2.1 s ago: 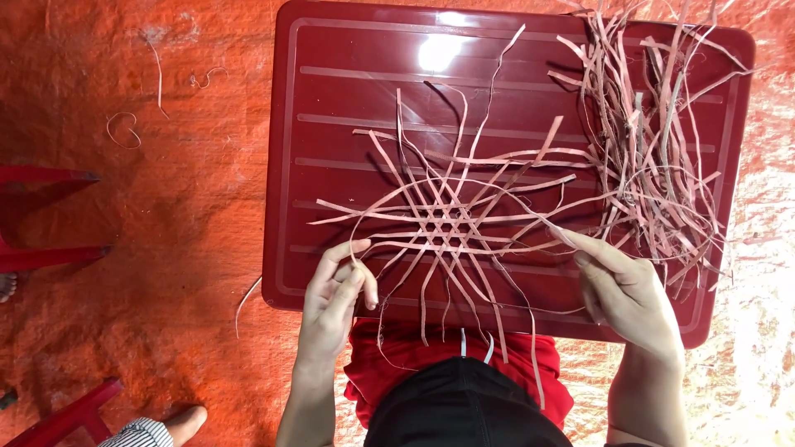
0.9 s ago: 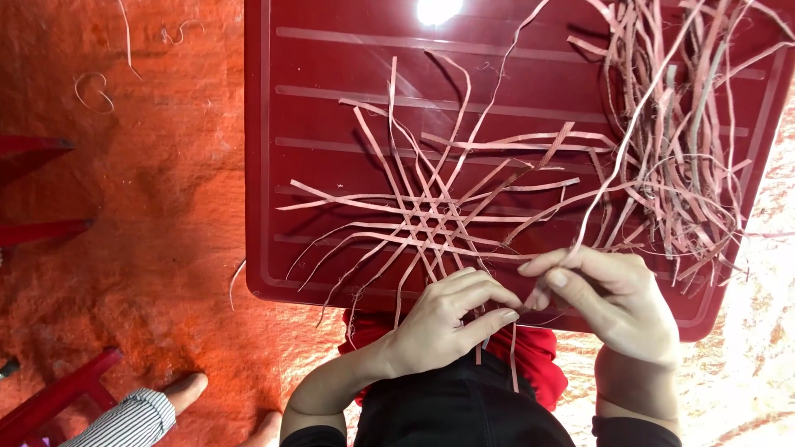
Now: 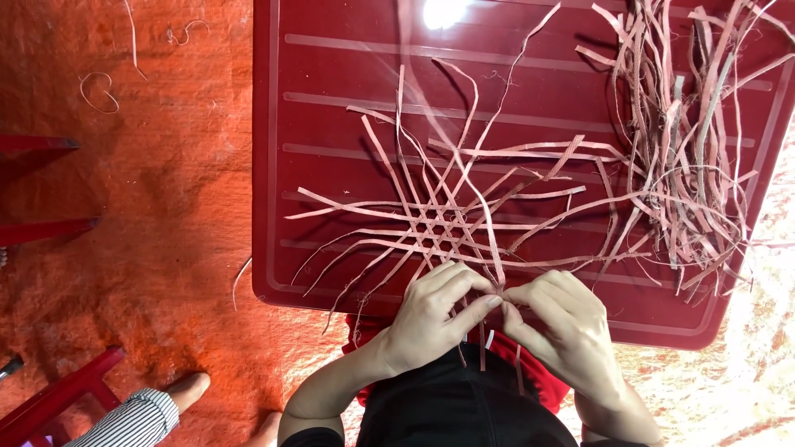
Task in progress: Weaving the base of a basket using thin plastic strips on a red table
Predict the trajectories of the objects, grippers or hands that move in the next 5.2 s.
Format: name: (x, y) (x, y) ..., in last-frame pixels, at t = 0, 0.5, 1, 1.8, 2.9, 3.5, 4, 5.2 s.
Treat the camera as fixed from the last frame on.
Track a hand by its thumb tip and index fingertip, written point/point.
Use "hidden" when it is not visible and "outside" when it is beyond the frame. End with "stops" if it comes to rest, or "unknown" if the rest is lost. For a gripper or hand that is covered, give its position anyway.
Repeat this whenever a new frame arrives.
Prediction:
long thin pink strip: (478, 199) (462, 193) (450, 195) (121, 240) (449, 210) (465, 213) (469, 250) (459, 205)
left hand: (498, 300)/(491, 294) (491, 299)/(485, 308) (489, 324)/(489, 322) (106, 318)/(108, 325) (376, 205)/(364, 173) (382, 184)/(392, 162) (429, 267)/(435, 255) (409, 207)/(406, 172)
right hand: (500, 305)/(507, 302) (493, 306)/(500, 305) (496, 321)/(500, 308) (606, 270)/(629, 271) (713, 244)/(724, 243) (512, 244)/(510, 233) (596, 313)/(627, 301) (467, 183)/(464, 175)

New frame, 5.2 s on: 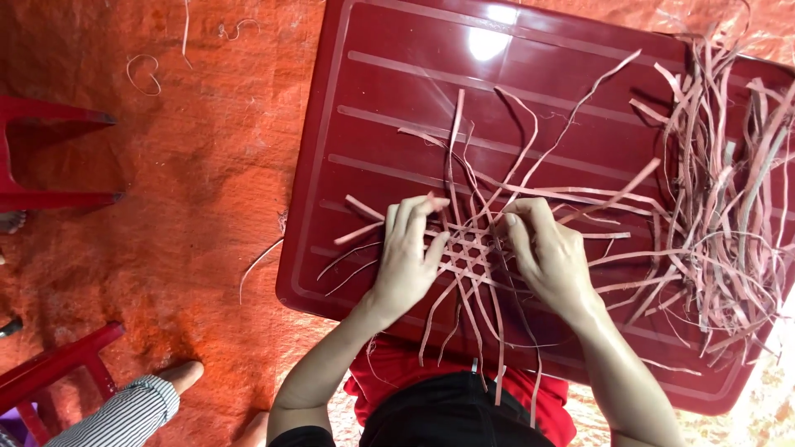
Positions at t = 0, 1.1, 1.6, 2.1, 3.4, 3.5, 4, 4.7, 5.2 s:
long thin pink strip: (497, 240) (508, 242) (503, 247) (500, 252) (508, 264) stops
left hand: (444, 233)/(448, 200) (449, 235)/(444, 206) (453, 251)/(445, 227) (451, 249)/(445, 225) (454, 236)/(461, 226) (460, 240)/(467, 233) (460, 242)/(465, 243) (446, 233)/(446, 220) (454, 234)/(449, 210)
right hand: (508, 220)/(506, 211) (507, 222)/(485, 212) (484, 218)/(485, 218) (486, 226)/(463, 217) (476, 224)/(462, 218) (476, 220)/(458, 206) (464, 231)/(444, 227) (465, 227)/(456, 230) (477, 233)/(474, 216)

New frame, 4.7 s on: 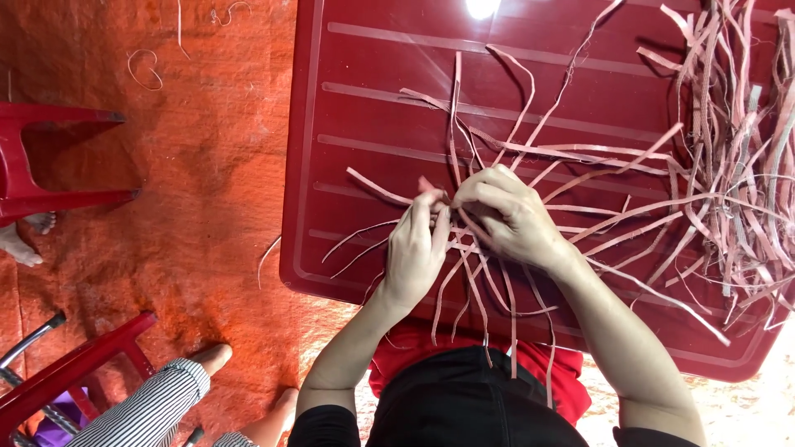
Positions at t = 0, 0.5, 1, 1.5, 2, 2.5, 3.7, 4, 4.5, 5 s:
woven pink basket base: (465, 227) (464, 227) (468, 227) (475, 230) (481, 229) (469, 227) (485, 231) stops
long thin pink strip: (509, 243) (510, 242) (516, 245) (520, 252) (525, 260) stops
bundle of loose pink strips: (739, 155) (739, 155) (739, 155) (739, 155) (739, 155) (739, 155) (772, 143) (768, 142) outside outside
left hand: (443, 210)/(442, 197) (450, 211)/(443, 186) (453, 212)/(449, 187) (462, 219)/(469, 197) (466, 202)/(470, 197) (460, 201)/(462, 199) (464, 209)/(471, 197) stops
right hand: (459, 203)/(450, 206) (473, 209)/(469, 191) (478, 195)/(474, 190) (482, 207)/(477, 191) (437, 304)/(441, 300) (495, 249)/(489, 240) (681, 184)/outside (684, 165)/outside (783, 157)/outside (733, 131)/outside

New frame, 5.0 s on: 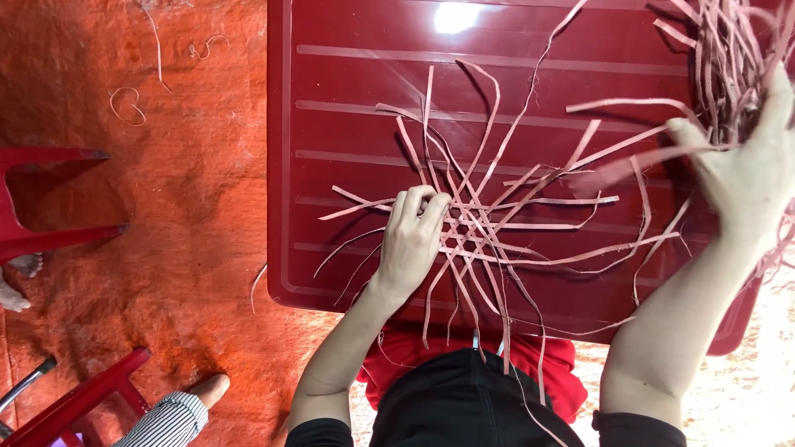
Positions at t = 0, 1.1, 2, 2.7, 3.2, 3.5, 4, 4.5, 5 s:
long thin pink strip: (501, 251) (501, 251) (501, 251) (496, 254) (499, 256) (497, 258) (500, 267) stops
bundle of loose pink strips: (742, 99) (763, 68) (733, 90) (722, 91) stops
left hand: (442, 208)/(446, 197) (443, 208)/(447, 202) (437, 210)/(445, 199) (441, 211)/(449, 205) (441, 207)/(446, 206) (443, 211)/(445, 214) (442, 213)/(446, 214) (439, 208)/(445, 208) (447, 210)/(451, 202)
right hand: (675, 114)/(777, 62) (739, 118)/(762, 96) (756, 151)/(750, 144) (469, 197)/(459, 168) (464, 201)/(447, 191) (465, 199)/(448, 187) (463, 209)/(458, 206) (479, 263)/(464, 240) (496, 197)/(495, 177)

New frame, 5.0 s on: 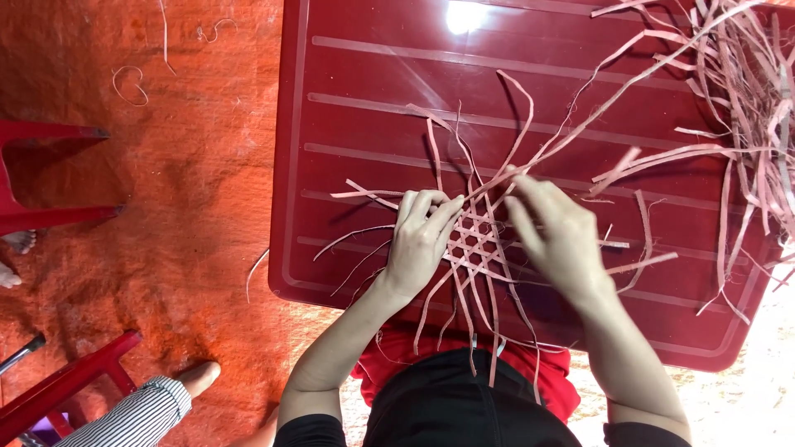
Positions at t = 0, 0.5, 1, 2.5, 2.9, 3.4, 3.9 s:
left hand: (457, 212)/(462, 205) (459, 209)/(461, 203) (452, 212)/(452, 212) (453, 221)/(457, 219) (468, 229)/(468, 209) (473, 226)/(475, 207) (475, 227)/(480, 206)
right hand: (508, 202)/(508, 182) (490, 204)/(481, 203) (482, 209)/(490, 206) (488, 211)/(478, 212) (489, 221)/(479, 212) (534, 202)/(523, 202) (529, 204)/(516, 205)

